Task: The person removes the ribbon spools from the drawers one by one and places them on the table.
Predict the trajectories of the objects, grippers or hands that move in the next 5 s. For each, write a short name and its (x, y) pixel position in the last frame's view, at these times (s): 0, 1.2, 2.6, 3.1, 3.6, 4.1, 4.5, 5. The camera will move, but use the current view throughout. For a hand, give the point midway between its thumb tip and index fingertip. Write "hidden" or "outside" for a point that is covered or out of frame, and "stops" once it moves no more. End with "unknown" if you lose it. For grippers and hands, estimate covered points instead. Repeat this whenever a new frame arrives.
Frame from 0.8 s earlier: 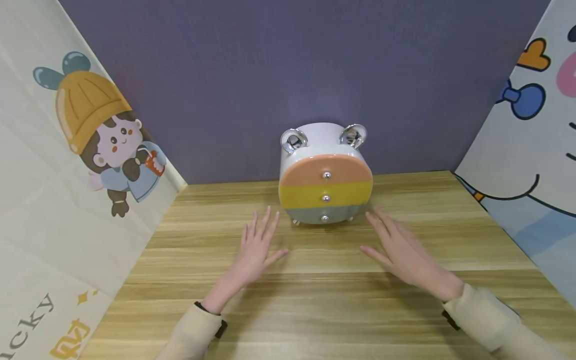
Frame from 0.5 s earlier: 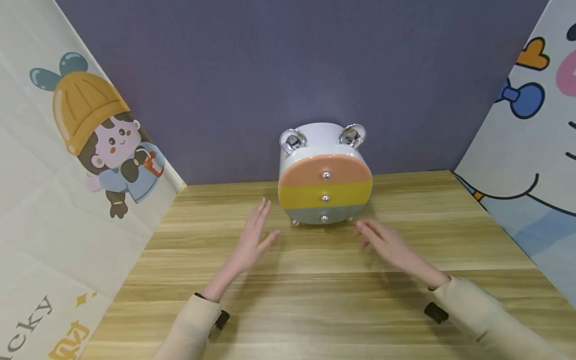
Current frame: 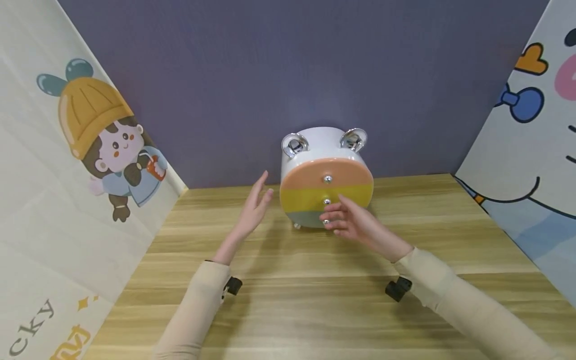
orange drawer with silver knob: (327, 176) (326, 176) (328, 177) (329, 180) (329, 183) (330, 187) (331, 190) (332, 194)
left hand: (271, 180) (286, 159) stops
right hand: (333, 204) (322, 177) (326, 181) (328, 186) (329, 190) unknown

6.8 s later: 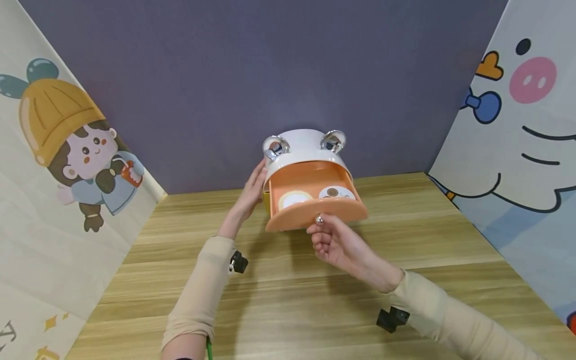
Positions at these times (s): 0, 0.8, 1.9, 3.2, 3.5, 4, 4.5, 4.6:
cream ribbon spool with plain white face: (296, 201) (296, 201) (294, 200) (294, 186) (305, 172) (353, 169) (387, 187) (390, 191)
right hand: (319, 222) (325, 186) (298, 197) (294, 188) (310, 172) (357, 170) (392, 189) (394, 193)

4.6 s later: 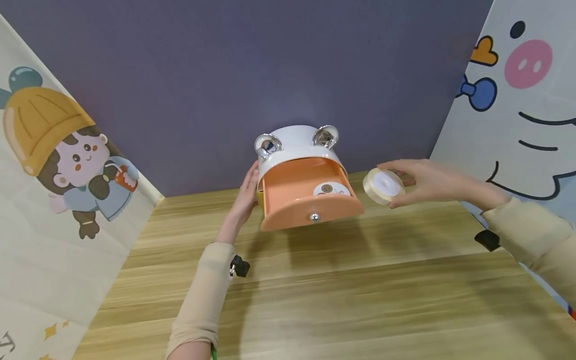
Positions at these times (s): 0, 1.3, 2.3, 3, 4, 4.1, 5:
cream ribbon spool with plain white face: (383, 186) (380, 240) (379, 251) stops
right hand: (388, 188) (384, 241) (382, 253) (382, 258) (363, 175) (349, 174) (328, 190)

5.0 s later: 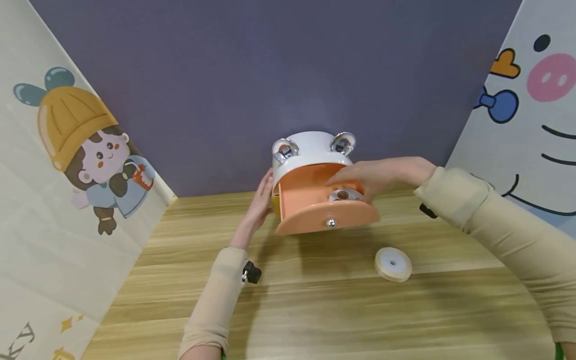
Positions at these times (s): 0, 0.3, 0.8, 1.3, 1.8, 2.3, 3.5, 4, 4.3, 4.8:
cream ribbon spool with brown-holed face: (347, 198) (346, 197) (345, 197) (342, 196) (343, 184) (365, 177) (425, 226) (431, 246) (435, 254) (435, 261)
right hand: (345, 195) (345, 200) (344, 201) (343, 194) (344, 182) (367, 176) (425, 228) (432, 248) (435, 257) (435, 264)

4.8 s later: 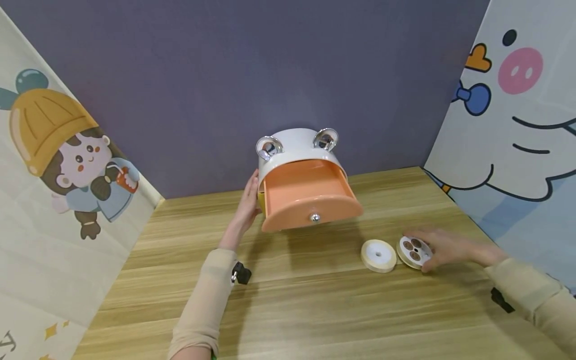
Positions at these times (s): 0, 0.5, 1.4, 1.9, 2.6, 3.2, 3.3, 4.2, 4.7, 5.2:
orange drawer with silver knob: (311, 203) (311, 203) (311, 203) (311, 203) (311, 203) (312, 204) (312, 204) (309, 195) (307, 189) (303, 180)
right hand: (416, 254) (416, 258) (417, 260) (399, 242) (334, 238) (315, 225) (314, 224) (311, 208) (308, 197) (304, 187)

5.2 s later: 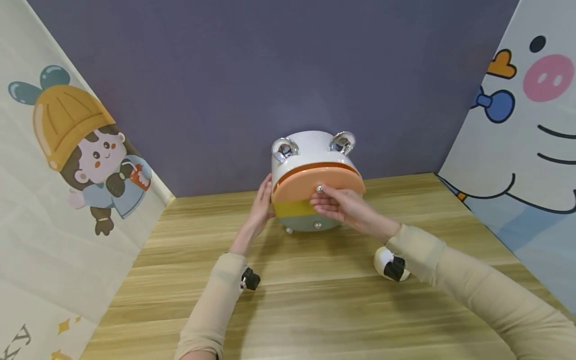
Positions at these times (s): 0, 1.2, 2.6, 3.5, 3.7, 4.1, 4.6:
yellow drawer with silver knob: (311, 207) (311, 207) (317, 200) (318, 203) (318, 203) (321, 207) (323, 211)
right hand: (320, 190) (320, 189) (318, 206) (319, 209) (319, 210) (321, 215) (323, 220)

